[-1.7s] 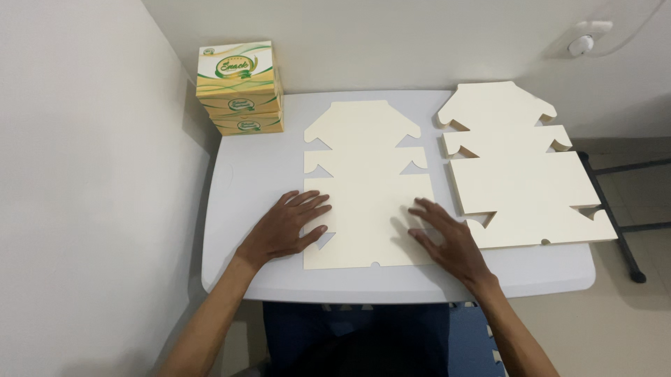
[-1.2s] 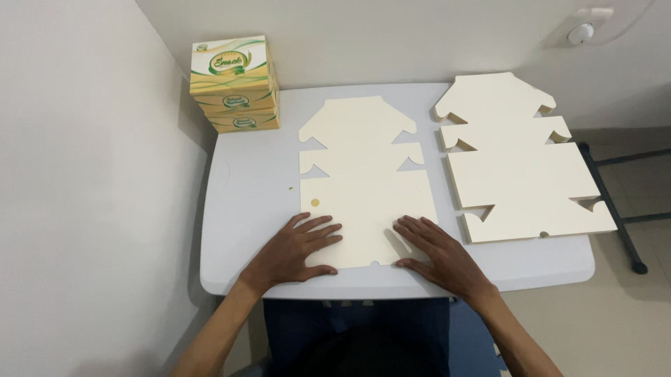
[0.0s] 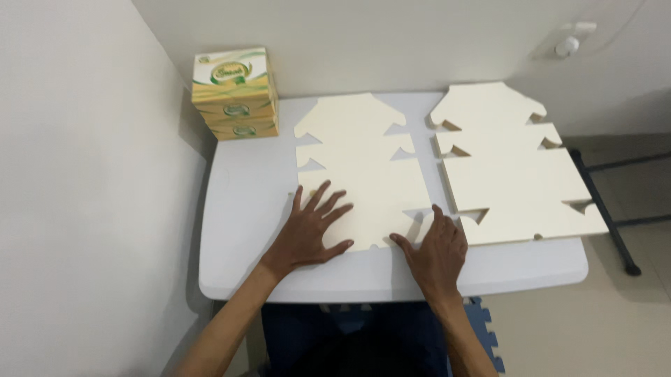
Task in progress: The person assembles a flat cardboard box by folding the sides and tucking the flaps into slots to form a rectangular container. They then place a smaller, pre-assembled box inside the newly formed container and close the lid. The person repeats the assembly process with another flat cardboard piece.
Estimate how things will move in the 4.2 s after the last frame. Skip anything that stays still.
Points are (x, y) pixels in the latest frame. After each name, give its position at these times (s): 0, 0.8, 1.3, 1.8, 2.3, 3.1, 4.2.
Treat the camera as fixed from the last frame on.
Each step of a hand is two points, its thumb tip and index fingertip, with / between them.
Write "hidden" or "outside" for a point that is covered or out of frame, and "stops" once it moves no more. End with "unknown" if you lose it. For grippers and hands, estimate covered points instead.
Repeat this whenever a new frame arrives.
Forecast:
left hand: (351, 245)/(352, 208) (361, 253)/(381, 219) (369, 258)/(395, 227) (378, 262)/(403, 231) (380, 263)/(397, 232) (355, 261)/(375, 211) (314, 243)/(311, 233)
right hand: (392, 236)/(438, 208) (413, 234)/(448, 195) (411, 236)/(432, 204) (413, 239)/(432, 202) (369, 245)/(384, 215) (374, 247)/(391, 212) (355, 247)/(351, 222)

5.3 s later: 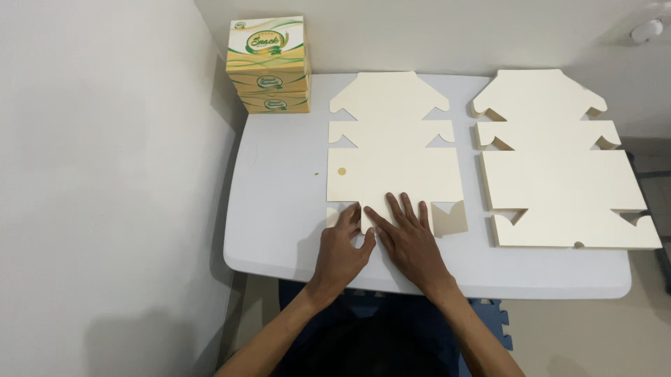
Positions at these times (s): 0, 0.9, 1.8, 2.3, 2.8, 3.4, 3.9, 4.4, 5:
left hand: (374, 231)/(356, 204) (379, 241)/(375, 216) (350, 231)/(353, 200) (356, 221)/(354, 204) (385, 215)/(381, 190) (398, 225)/(419, 183) (402, 225)/(419, 182) (413, 218)/(426, 175) (411, 217)/(417, 182)
right hand: (377, 228)/(364, 208) (400, 223)/(388, 197) (395, 224)/(390, 198) (413, 219)/(405, 197) (453, 179)/(461, 164) (462, 168)/(474, 150) (465, 163)/(477, 146) (461, 163)/(458, 151) (410, 155)/(407, 171)

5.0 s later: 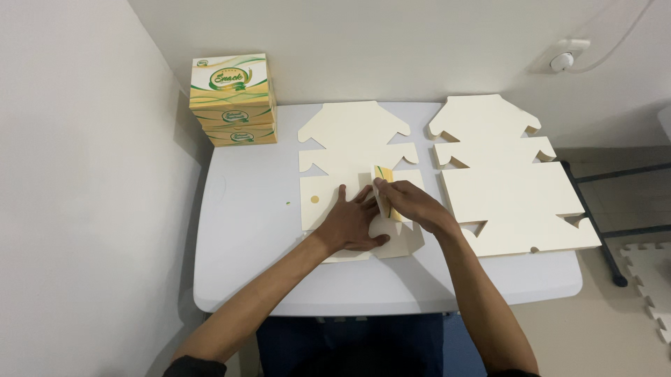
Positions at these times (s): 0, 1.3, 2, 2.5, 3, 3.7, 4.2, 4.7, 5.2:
left hand: (386, 239)/(388, 204) (389, 252)/(366, 178) (321, 187)/(309, 174) (326, 204)/(312, 176) (314, 183)/(301, 170) (313, 180)/(311, 178) (345, 174)/(338, 199) (361, 205)/(345, 208) (359, 217)/(348, 182)
right hand: (379, 180)/(378, 195) (387, 212)/(376, 186) (370, 217)/(372, 192) (383, 217)/(390, 194) (369, 224)/(373, 193) (352, 217)/(340, 195) (352, 218)/(341, 198) (373, 201)/(364, 178) (357, 224)/(356, 189)

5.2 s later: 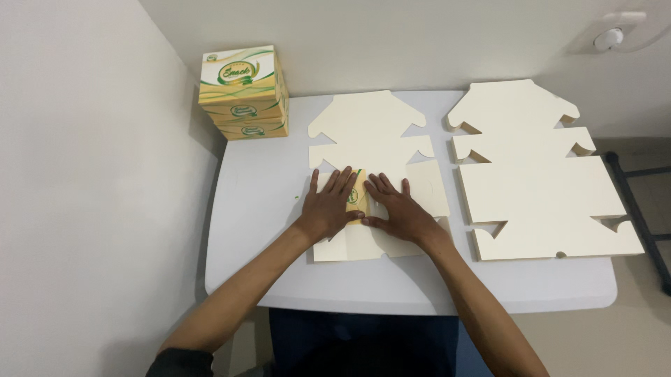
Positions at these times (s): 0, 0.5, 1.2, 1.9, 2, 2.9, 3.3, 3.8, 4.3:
left hand: (365, 213)/(355, 176) (376, 227)/(368, 167) (330, 190)/(325, 177) (382, 224)/(390, 167) (383, 224)/(391, 162) (386, 224)/(389, 154) (391, 223)/(396, 155) (392, 226)/(397, 158) (393, 225)/(372, 151)
right hand: (362, 220)/(363, 183) (375, 206)/(379, 172) (419, 199)/(421, 166) (432, 155)/(433, 139) (437, 150)/(437, 137) (424, 140)/(443, 123) (423, 144)/(426, 136) (391, 130)/(398, 157) (393, 132)/(401, 158)

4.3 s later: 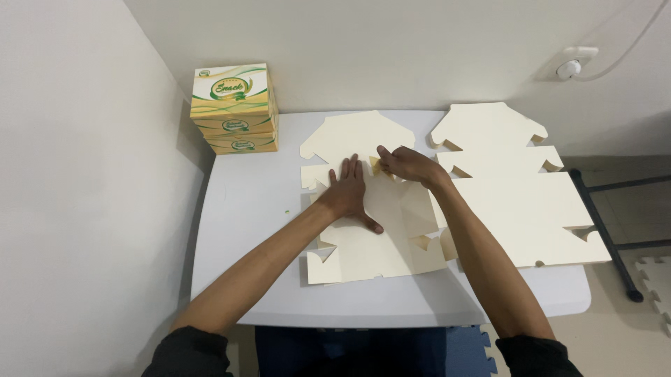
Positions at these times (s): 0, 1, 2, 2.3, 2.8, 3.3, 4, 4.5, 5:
left hand: (384, 238)/(361, 167) (380, 224)/(360, 160) (316, 165)/(312, 152) (315, 165)/(312, 156) (338, 142)/(327, 145) (363, 163)/(337, 149) (321, 161)/(308, 145) (347, 289)/(353, 259) (357, 280)/(355, 249)
right hand: (381, 148)/(389, 173) (379, 182)/(374, 166) (368, 199)/(368, 175) (355, 203)/(345, 174) (346, 200)/(337, 176) (345, 199)/(341, 175) (398, 184)/(390, 166) (416, 291)/(410, 269) (385, 274)/(382, 246)

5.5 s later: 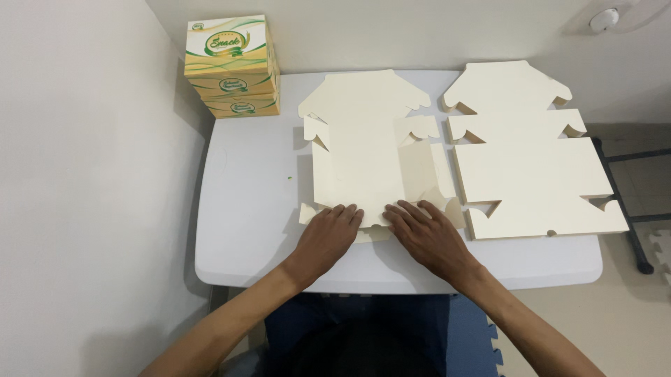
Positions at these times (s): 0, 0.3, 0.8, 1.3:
left hand: (349, 232)/(357, 214) (345, 235)/(363, 209) (350, 241)/(364, 226) (352, 240)/(363, 228)

